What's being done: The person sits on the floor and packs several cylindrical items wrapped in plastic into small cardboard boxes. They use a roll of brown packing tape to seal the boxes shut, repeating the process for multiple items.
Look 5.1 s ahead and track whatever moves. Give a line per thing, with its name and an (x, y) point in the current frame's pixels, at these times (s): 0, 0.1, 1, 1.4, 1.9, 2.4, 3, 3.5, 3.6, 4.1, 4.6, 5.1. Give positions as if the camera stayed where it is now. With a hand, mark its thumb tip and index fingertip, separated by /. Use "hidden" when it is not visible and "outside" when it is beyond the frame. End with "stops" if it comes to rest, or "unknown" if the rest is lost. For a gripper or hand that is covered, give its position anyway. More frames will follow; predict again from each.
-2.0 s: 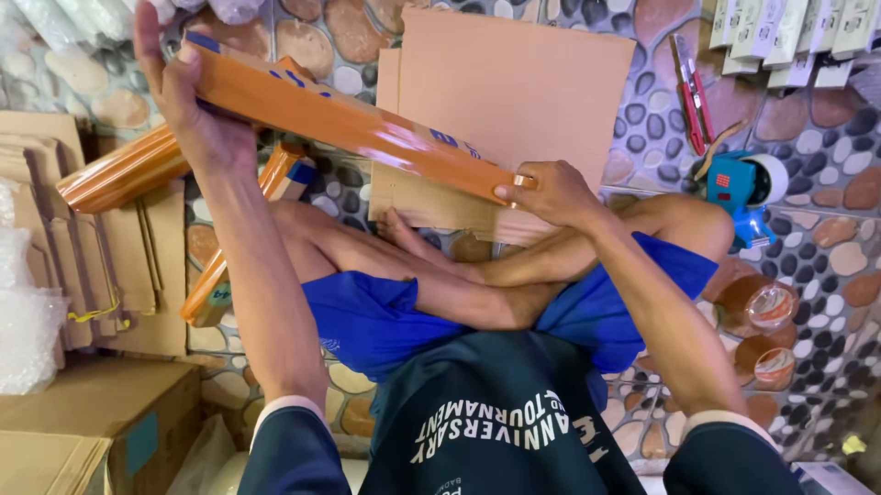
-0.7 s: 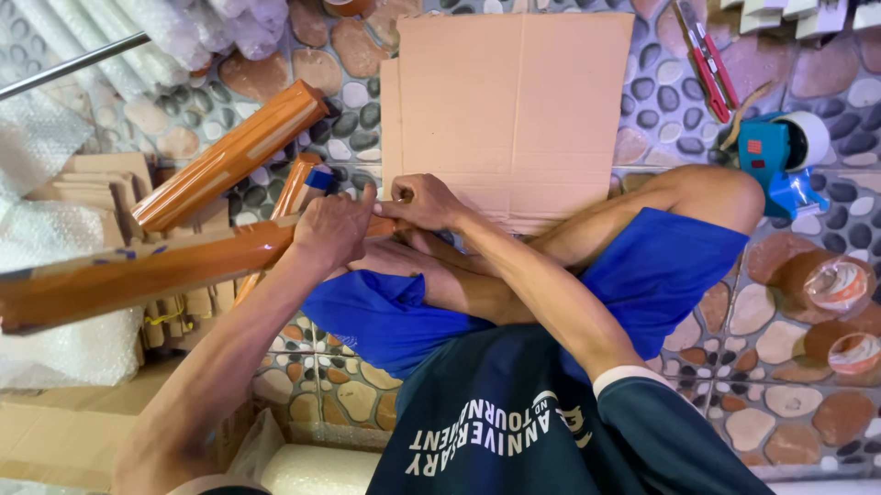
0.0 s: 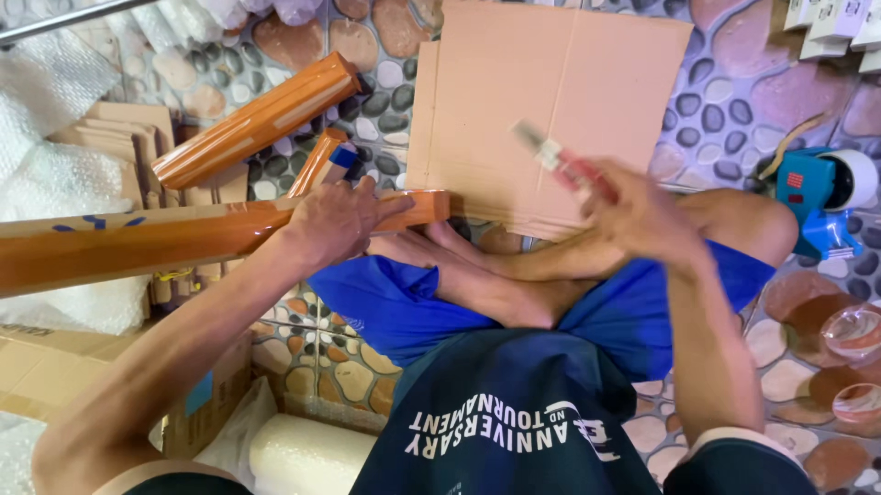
long cardboard package with blue lettering and brown tape: (158, 241) (149, 242) (258, 213) stops
red utility knife: (567, 165) (480, 220) (761, 123) stops
cardboard sheet with blue barcode print: (553, 117) (553, 117) (526, 108) (554, 72) (542, 82) (532, 97) (545, 122) (534, 96) (537, 97) (535, 99) (534, 92) (533, 86)
bubble-wrapped white cylinder: hidden hidden hidden hidden hidden hidden outside (513, 147) (515, 150) (536, 145) hidden hidden
left hand: (367, 222)/(413, 198) (362, 231)/(410, 200) (494, 218)/(501, 162) (494, 160)/(507, 134) (500, 181)/(527, 125) (509, 190)/(506, 171) (523, 200)/(511, 165) (522, 200)/(514, 182) (522, 197)/(513, 180) (529, 152)/(517, 144) (541, 164)/(513, 122) (532, 148)/(526, 93)
right hand: (593, 205)/(570, 169) (480, 257)/(477, 215) (618, 138)/(640, 137) (649, 129)/(694, 87) (551, 144)/(561, 147) (550, 194)/(549, 172) outside (585, 195)/(584, 144) (582, 187)/(582, 150) (562, 189)/(578, 131) (547, 163)/(572, 122) (548, 115)/(581, 92)

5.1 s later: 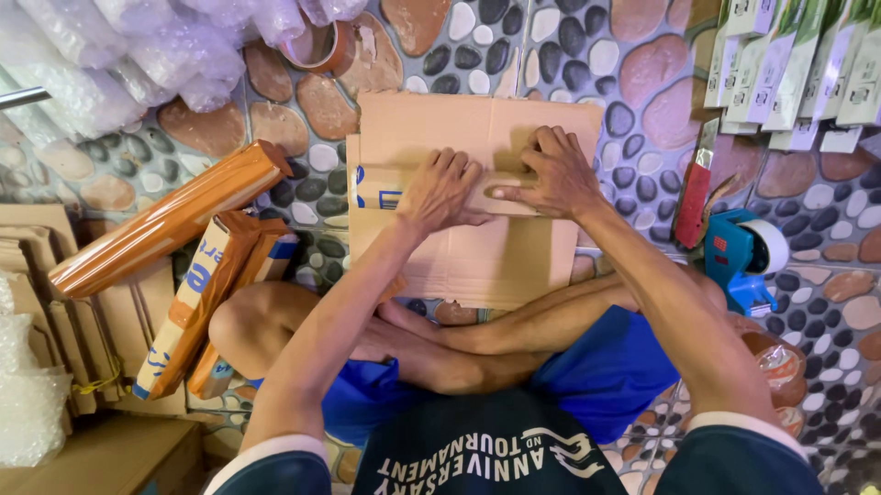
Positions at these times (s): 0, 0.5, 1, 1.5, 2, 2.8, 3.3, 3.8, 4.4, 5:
roll of brown packing tape: (394, 286) (394, 286) (394, 286) (394, 286) (384, 273) (470, 286) (476, 281) (472, 286) (476, 274) (480, 288)
cardboard sheet with blue barcode print: (479, 158) (482, 157) (485, 145) (483, 141) (430, 118) (464, 228) stops
left hand: (482, 223)/(473, 173) (506, 201)/(475, 130) (506, 168)/(475, 117) (467, 148)/(467, 111) (443, 150)/(398, 106) (448, 231)/(447, 210) (449, 228)/(451, 209) (454, 229)/(452, 207) (450, 235)/(450, 212) (479, 252)/(451, 216)
right hand: (496, 195)/(527, 169) (496, 137)/(522, 104) (497, 176)/(529, 123) (485, 182)/(499, 151) (387, 296)/(397, 263) (461, 304)/(493, 269) (472, 295)/(483, 267) (478, 294)/(489, 265) (489, 299)/(484, 275) (485, 272)/(489, 261)

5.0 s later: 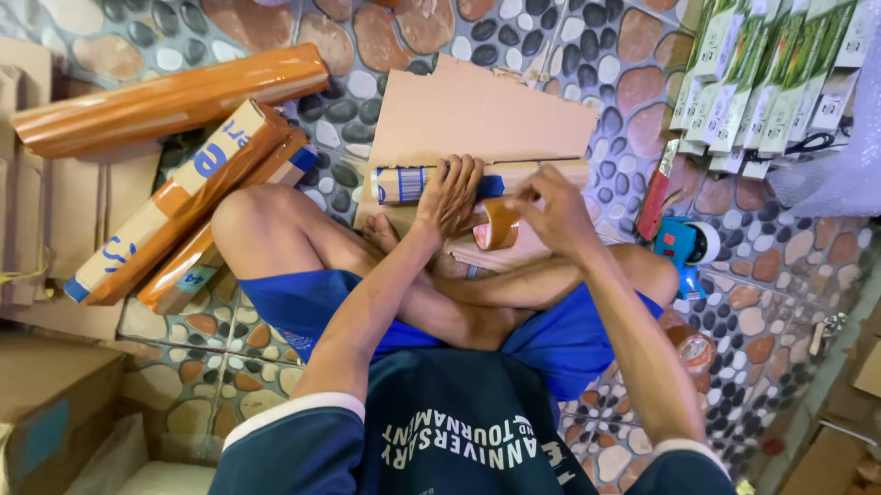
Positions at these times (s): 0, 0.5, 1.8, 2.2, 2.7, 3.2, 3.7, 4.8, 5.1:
roll of brown packing tape: (496, 224) (501, 222) (502, 248) (454, 223) (548, 211) (617, 257) (506, 225) (553, 221) (506, 206)
cardboard sheet with blue barcode print: (482, 182) (479, 193) (508, 202) (433, 182) (438, 181) (521, 167) (379, 139) (514, 161) (429, 138)
left hand: (487, 206)/(476, 161) (491, 214)/(470, 173) (505, 185)/(510, 174) (455, 184)/(445, 164) (475, 180)/(467, 161) (593, 222)/(594, 108) (247, 70)/(310, 57) (537, 190)/(532, 96) (435, 98)/(377, 16)
right hand: (510, 203)/(514, 195) (482, 157)/(485, 138) (518, 226)/(511, 228) (455, 239)/(456, 211) (537, 206)/(557, 217) (628, 251)/(632, 259) (488, 213)/(510, 229) (575, 190)/(588, 226) (496, 217)/(507, 206)

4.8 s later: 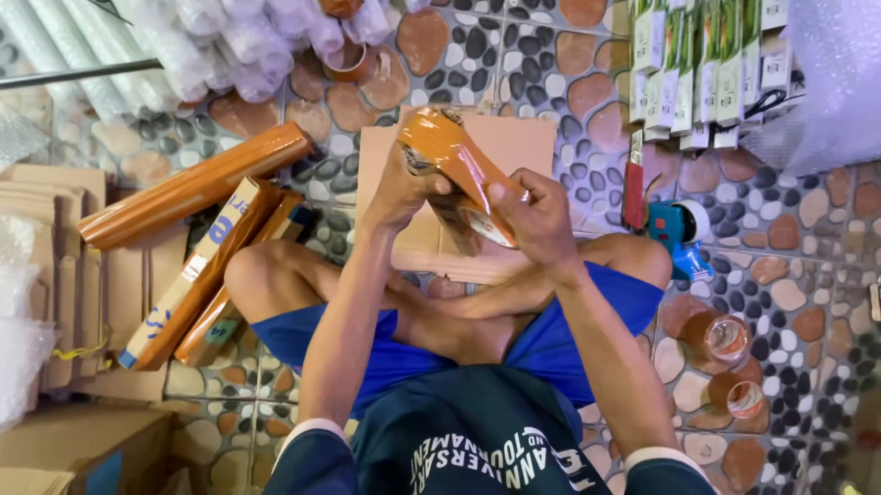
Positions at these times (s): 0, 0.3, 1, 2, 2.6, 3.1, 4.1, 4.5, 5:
roll of brown packing tape: (493, 217) (458, 216) (482, 238) (387, 251) (383, 251) (361, 253) (372, 250) stops
red utility knife: (633, 183) (633, 183) (633, 183) (633, 183) (452, 232) (417, 237) (635, 186) stops
cardboard sheet with blue barcode print: (440, 172) (376, 171) (364, 195) (158, 290) (112, 272) (108, 306) (203, 285) stops
cardboard sheet with ragged edge and blue logo: (502, 154) (502, 154) (502, 154) (502, 154) (502, 154) (502, 154) (451, 182) (478, 151) (474, 156)
left hand: (450, 188)/(441, 117) (360, 135)/(306, 87) (451, 235)/(482, 202) (347, 253)/(366, 239) (323, 275)/(358, 239) (315, 258)/(343, 249) (447, 283)/(444, 226) (444, 203)/(451, 187) (460, 205)/(464, 194)
right hand: (493, 184)/(518, 213) (440, 223)/(455, 214) (475, 228)/(490, 239) (438, 196)/(448, 191) (468, 255)/(453, 228) (435, 249)/(413, 233) (522, 201)/(540, 200) (552, 181)/(592, 137) (485, 216)/(506, 214)

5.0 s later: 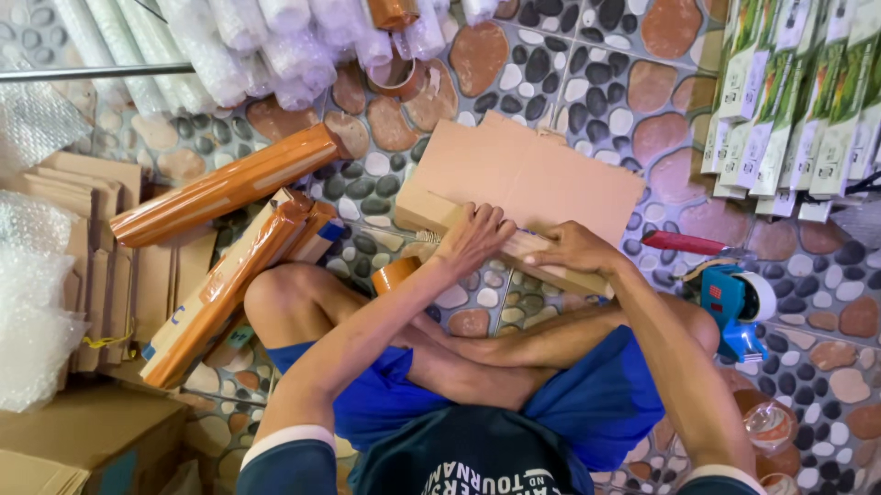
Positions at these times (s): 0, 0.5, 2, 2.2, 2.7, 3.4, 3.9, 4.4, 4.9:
roll of brown packing tape: (396, 276) (396, 276) (396, 276) (396, 276) (396, 276) (396, 276) (396, 276) (396, 276) (436, 236)
cardboard sheet with ragged edge and blue logo: (520, 199) (495, 207) (505, 208) (508, 201) (506, 197) (509, 183) (508, 180) (517, 186) (491, 160)
left hand: (497, 238)/(503, 229) (495, 283)/(481, 254) (504, 265)/(491, 247) (513, 244)/(497, 221) (494, 257)/(494, 216) (525, 222)/(512, 182) (532, 216)/(519, 154) (515, 208)/(520, 157) (499, 186)/(485, 139)
right hand: (522, 263)/(546, 259) (510, 292)/(512, 256) (554, 253)/(544, 251) (516, 273)/(541, 237) (511, 258)/(536, 222) (534, 186)/(557, 187) (535, 176)/(561, 183) (528, 211)/(559, 172) (431, 251)/(451, 219)

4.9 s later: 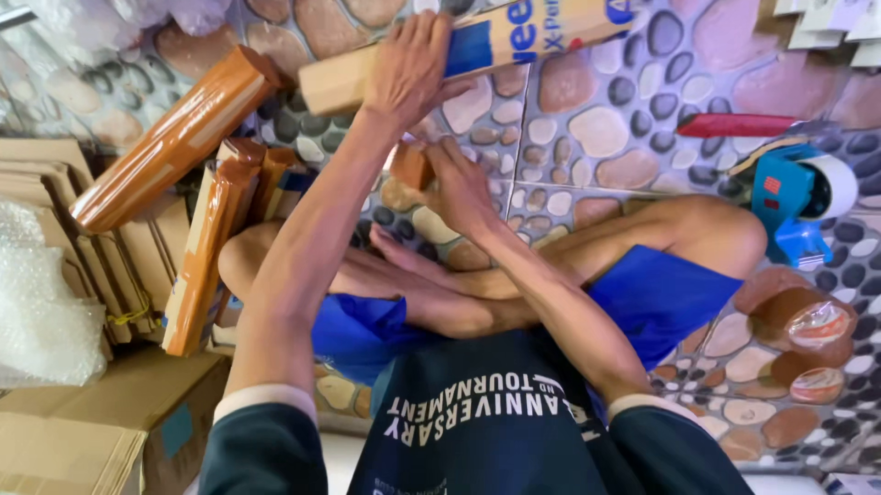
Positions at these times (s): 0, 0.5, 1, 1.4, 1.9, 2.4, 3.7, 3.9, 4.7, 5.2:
roll of brown packing tape: (410, 165) (501, 197) (500, 211) (496, 209) (503, 203) (505, 202) (492, 209) stops
cardboard sheet with ragged edge and blue logo: (465, 48) (478, 151) stops
left hand: (477, 86)/(447, 22) (481, 163)/(466, 126) (473, 157)/(473, 129) (472, 154)/(473, 128) (489, 155)/(475, 127) (484, 153)/(476, 127) (482, 158)/(481, 138) (493, 159)/(483, 136) (498, 173)/(485, 137) (490, 158)/(483, 138)
right hand: (402, 188)/(418, 145) (474, 222)/(518, 208) (496, 210)/(506, 166) (499, 208)/(512, 163) (533, 189)/(521, 161) (542, 185)/(555, 166) (494, 214)/(502, 168) (494, 217)/(506, 164) (518, 192)/(502, 165) (520, 217)/(514, 214)

